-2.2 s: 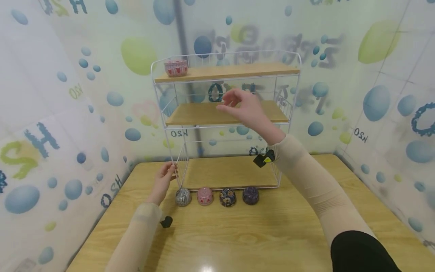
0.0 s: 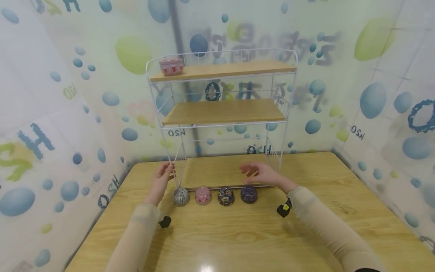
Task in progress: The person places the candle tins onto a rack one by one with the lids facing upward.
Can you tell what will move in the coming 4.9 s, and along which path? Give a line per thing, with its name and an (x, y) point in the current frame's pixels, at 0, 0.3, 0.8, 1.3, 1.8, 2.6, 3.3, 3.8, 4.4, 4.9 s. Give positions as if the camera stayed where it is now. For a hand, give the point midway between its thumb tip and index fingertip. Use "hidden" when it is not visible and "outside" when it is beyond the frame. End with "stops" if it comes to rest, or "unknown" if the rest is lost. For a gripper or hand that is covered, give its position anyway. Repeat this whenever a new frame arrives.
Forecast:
right hand: (238, 175) (239, 179) (241, 184) (240, 189) (241, 190) (243, 194) (244, 196) (244, 196) (244, 195) (244, 192)

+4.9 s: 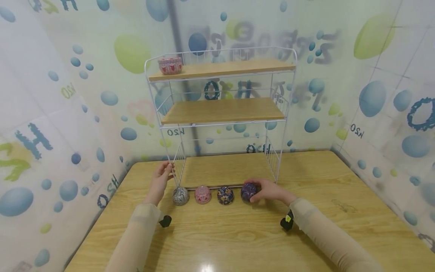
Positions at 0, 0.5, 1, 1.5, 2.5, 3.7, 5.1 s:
purple patterned candle tin: (249, 192) (249, 189) (249, 187) (248, 185) (247, 180) (243, 175) (242, 172)
right hand: (244, 191) (244, 188) (244, 186) (243, 185) (242, 181) (239, 174) (237, 171)

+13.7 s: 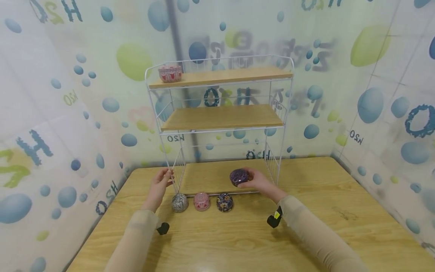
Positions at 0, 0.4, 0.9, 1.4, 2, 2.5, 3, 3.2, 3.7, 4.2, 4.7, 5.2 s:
purple patterned candle tin: (239, 178) (239, 177) (239, 174) (239, 171) (239, 168) (238, 165) (238, 159) (238, 158) (238, 155) (239, 152) (239, 150) (238, 146)
right hand: (235, 177) (235, 177) (235, 174) (234, 171) (235, 167) (234, 164) (234, 160) (234, 159) (234, 155) (235, 153) (234, 150) (235, 146)

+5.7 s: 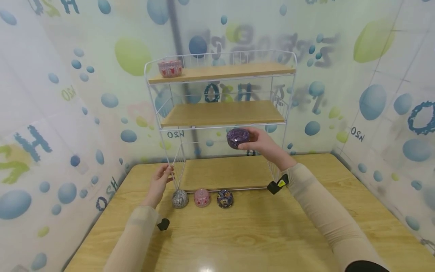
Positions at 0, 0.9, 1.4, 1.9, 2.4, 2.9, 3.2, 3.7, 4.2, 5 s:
purple patterned candle tin: (238, 138) (234, 132) (231, 125) (226, 115) (223, 106) (215, 94) (211, 86) (208, 70) (206, 61) (200, 52)
right hand: (234, 138) (230, 131) (228, 124) (222, 114) (219, 106) (211, 93) (207, 86) (204, 70) (201, 60) (195, 53)

